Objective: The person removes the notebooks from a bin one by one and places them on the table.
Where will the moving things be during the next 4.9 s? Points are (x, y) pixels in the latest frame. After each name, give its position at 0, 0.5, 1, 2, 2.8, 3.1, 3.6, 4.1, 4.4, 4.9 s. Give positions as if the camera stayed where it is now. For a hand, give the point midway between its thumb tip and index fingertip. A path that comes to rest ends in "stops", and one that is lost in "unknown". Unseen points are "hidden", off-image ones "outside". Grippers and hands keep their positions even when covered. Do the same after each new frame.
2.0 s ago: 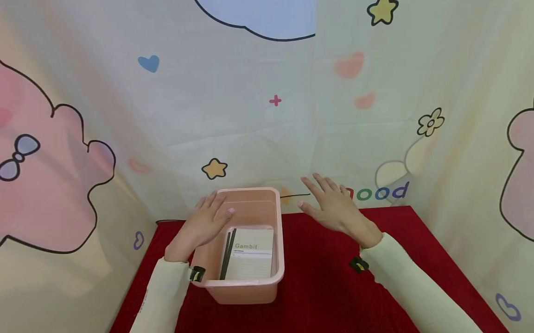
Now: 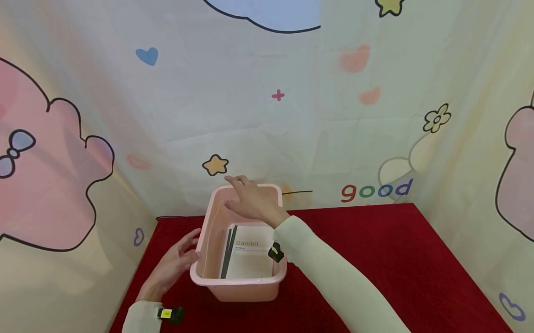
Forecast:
right hand: (231, 188) (230, 202) (233, 214) (240, 233) (238, 238) (236, 229) (234, 234) (234, 234) (233, 227) (231, 216)

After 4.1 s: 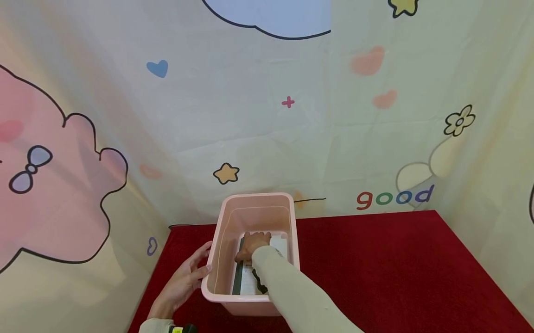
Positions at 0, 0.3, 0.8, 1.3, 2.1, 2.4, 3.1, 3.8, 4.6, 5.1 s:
white Gambit notebook: (258, 266) (258, 266) (259, 260) (258, 245) (275, 212) (303, 204) (348, 217) (337, 241) (333, 244) (331, 249)
right hand: (246, 243) (244, 235) (242, 224) (240, 209) (255, 180) (279, 171) (318, 180) (308, 202) (307, 211) (307, 211)

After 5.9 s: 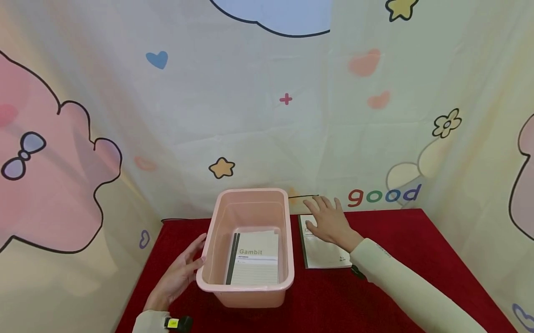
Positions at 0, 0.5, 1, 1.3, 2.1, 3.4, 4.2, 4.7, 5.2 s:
right hand: (306, 207) (304, 194) (281, 189) (262, 185) (240, 198) (248, 234) (242, 230) (235, 228) (237, 230)

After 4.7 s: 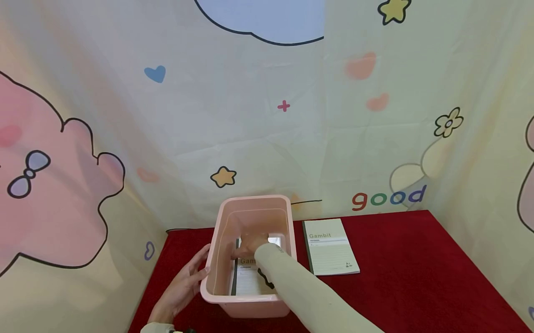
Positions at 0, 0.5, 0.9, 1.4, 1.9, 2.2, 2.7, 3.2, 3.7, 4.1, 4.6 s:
white Gambit notebook: (255, 268) (257, 268) (257, 268) (257, 265) (259, 256) (260, 246) (260, 236) (269, 227) (298, 216) (333, 214) (367, 223)
right hand: (239, 236) (240, 238) (242, 238) (241, 234) (242, 225) (243, 216) (240, 203) (245, 196) (269, 188) (296, 185) (328, 194)

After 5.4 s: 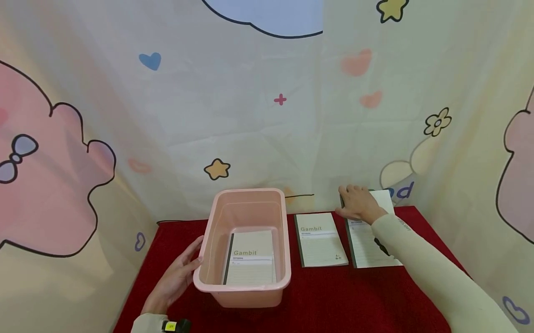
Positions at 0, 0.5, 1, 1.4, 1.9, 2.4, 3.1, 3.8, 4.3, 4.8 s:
white Gambit notebook: (372, 229) (374, 234) (370, 234) (366, 238) stops
right hand: (337, 198) (341, 202) (339, 202) (336, 203) (331, 200) (327, 195) (311, 189) (305, 187) (280, 177) (251, 182)

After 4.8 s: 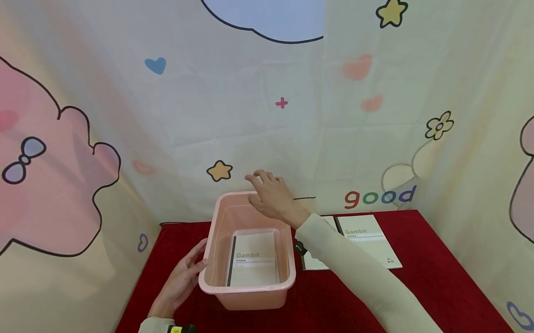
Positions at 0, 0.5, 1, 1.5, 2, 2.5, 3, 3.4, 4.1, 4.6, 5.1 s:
white Gambit notebook: (253, 262) (253, 262) (253, 262) (253, 262) (253, 262) (253, 262) (251, 261) (252, 260) (255, 257) (255, 252) (250, 240)
right hand: (252, 184) (239, 195) (240, 205) (240, 221) (240, 233) (243, 243) (238, 234) (238, 233) (237, 228) (237, 220) (229, 206)

